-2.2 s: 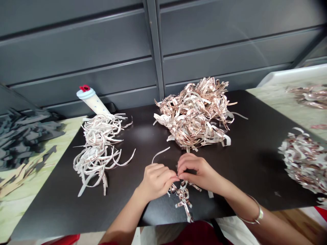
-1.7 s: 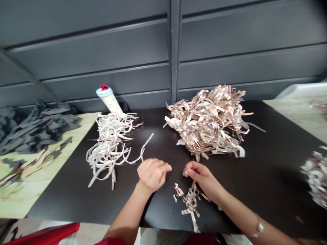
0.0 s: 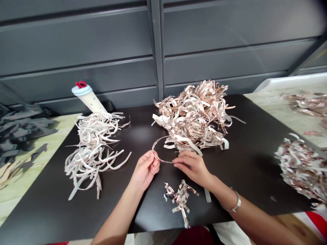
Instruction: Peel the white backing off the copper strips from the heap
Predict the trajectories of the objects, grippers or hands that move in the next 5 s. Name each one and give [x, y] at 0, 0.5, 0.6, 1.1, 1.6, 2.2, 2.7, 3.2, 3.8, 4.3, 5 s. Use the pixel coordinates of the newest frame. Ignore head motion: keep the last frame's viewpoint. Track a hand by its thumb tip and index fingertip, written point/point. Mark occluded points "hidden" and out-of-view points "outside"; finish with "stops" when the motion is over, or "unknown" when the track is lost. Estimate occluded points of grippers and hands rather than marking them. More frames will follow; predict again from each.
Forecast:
copper strip with white backing: [154, 148] [162, 156] [162, 153] [167, 164] [161, 164] [156, 193] [166, 202] [148, 188] [171, 155] [171, 158] [171, 163]
left hand: [156, 154]/[156, 159] [158, 161]/[153, 170] [156, 160]/[151, 170] [161, 171]/[160, 179] [161, 165]/[158, 180] [168, 166]/[173, 172] [172, 171]/[176, 171] [172, 170]/[170, 182] [176, 172]/[167, 182] [176, 181]/[167, 184] [175, 182]/[170, 189]
right hand: [177, 163]/[172, 163] [191, 140]/[187, 138] [194, 136]/[190, 138] [189, 148]/[187, 156] [188, 163]/[184, 164] [180, 166]/[176, 165] [177, 165]/[179, 170] [180, 171]/[180, 175] [174, 180]/[174, 183] [173, 181]/[171, 184] [177, 184]/[177, 187]

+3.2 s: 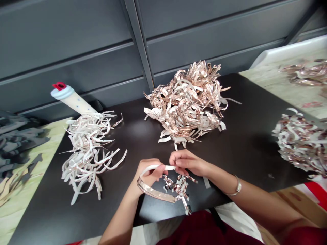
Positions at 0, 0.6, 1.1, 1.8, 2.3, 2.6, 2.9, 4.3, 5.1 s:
copper strip with white backing: [142, 186] [164, 149] [165, 152] [165, 157] [171, 147] [167, 144] [165, 147] [155, 156] [151, 160]
left hand: [166, 165]/[166, 176] [170, 166]/[163, 176] [172, 175]/[163, 179] [170, 175]/[166, 183] [164, 170]/[165, 176] [165, 170]/[168, 177] [170, 174]/[166, 175] [168, 168]/[161, 158] [167, 165]/[162, 165]
right hand: [174, 165]/[175, 168] [167, 175]/[169, 177] [167, 176]/[167, 178] [172, 179]/[173, 180] [178, 167]/[172, 167] [167, 166]/[173, 169] [173, 167]/[175, 171] [174, 163]/[163, 157] [180, 161]/[175, 150]

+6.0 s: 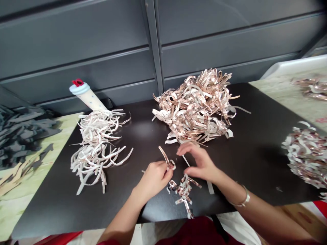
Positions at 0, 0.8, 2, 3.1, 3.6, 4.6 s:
copper strip with white backing: [169, 163] [172, 162] [167, 157] [146, 160] [99, 147] hidden
left hand: [171, 168]/[171, 175] [172, 167]/[170, 179] [170, 159]/[173, 162] [167, 179]/[166, 185] [115, 148]/[118, 148] [135, 144]/[136, 145]
right hand: [185, 169]/[182, 157] [177, 158]/[179, 157] [179, 162]/[172, 155] [193, 156]/[191, 151] [180, 210]/[167, 198] [181, 160]/[182, 162]

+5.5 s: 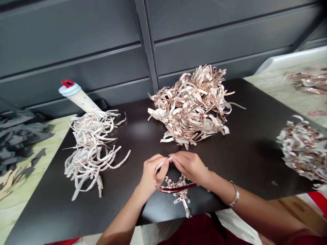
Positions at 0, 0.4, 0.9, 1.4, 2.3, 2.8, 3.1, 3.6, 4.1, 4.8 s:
copper strip with white backing: [158, 187] [169, 191] [171, 193] [172, 191] [170, 195] [171, 194] [171, 197] [166, 198] [168, 148] [174, 147]
left hand: [168, 160]/[171, 168] [171, 164]/[171, 175] [173, 164]/[172, 176] [173, 165]/[172, 176] [174, 166]/[174, 177] [172, 165]/[171, 175] [174, 166]/[175, 175] [171, 166]/[172, 173] [174, 165]/[170, 174] [170, 164]/[165, 175]
right hand: [174, 160]/[169, 160] [173, 162]/[174, 165] [176, 162]/[178, 169] [175, 162]/[177, 169] [180, 160]/[180, 165] [176, 162]/[177, 168] [180, 163]/[182, 168] [174, 161]/[176, 166] [171, 166]/[174, 169] [180, 162]/[177, 164]

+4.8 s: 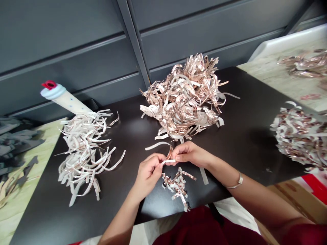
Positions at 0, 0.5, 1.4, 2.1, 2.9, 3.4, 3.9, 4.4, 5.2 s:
copper strip with white backing: [168, 145] [164, 143] [157, 154] [156, 154] [152, 157] [159, 156] [164, 160] [166, 161] [158, 156]
thin backing film: hidden hidden hidden [166, 165] [170, 162] [178, 152] hidden hidden hidden
left hand: [164, 163]/[160, 174] [165, 168]/[166, 177] [170, 173]/[163, 157] [168, 170]/[161, 154] [165, 164]/[159, 162] [166, 170]/[162, 168] [167, 168]/[170, 170] [165, 169]/[168, 170] [164, 162]/[167, 159]
right hand: [174, 160]/[171, 162] [165, 162]/[171, 165] [168, 166]/[165, 166] [171, 164]/[162, 160] [177, 161]/[171, 157] [192, 148]/[202, 149] [180, 165]/[177, 153] [167, 158]/[172, 158] [173, 161]/[160, 157]

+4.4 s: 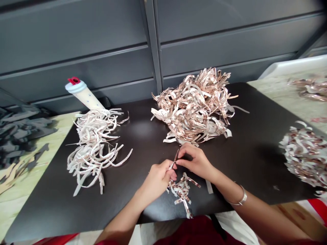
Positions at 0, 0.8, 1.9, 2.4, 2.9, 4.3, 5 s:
copper strip with white backing: [174, 163] [167, 157] [135, 155] [146, 158] [147, 158] [163, 167] [161, 166]
left hand: [172, 170]/[175, 172] [173, 163]/[175, 161] [155, 172]/[163, 171] [123, 147]/[122, 149] [132, 148]/[129, 151] [170, 170]/[170, 175] [172, 173]/[171, 173]
right hand: [176, 160]/[180, 161] [182, 163]/[170, 158] [191, 155]/[189, 152] [184, 206]/[171, 188] [186, 187]/[182, 193] [170, 172]/[170, 175] [172, 169]/[166, 167]

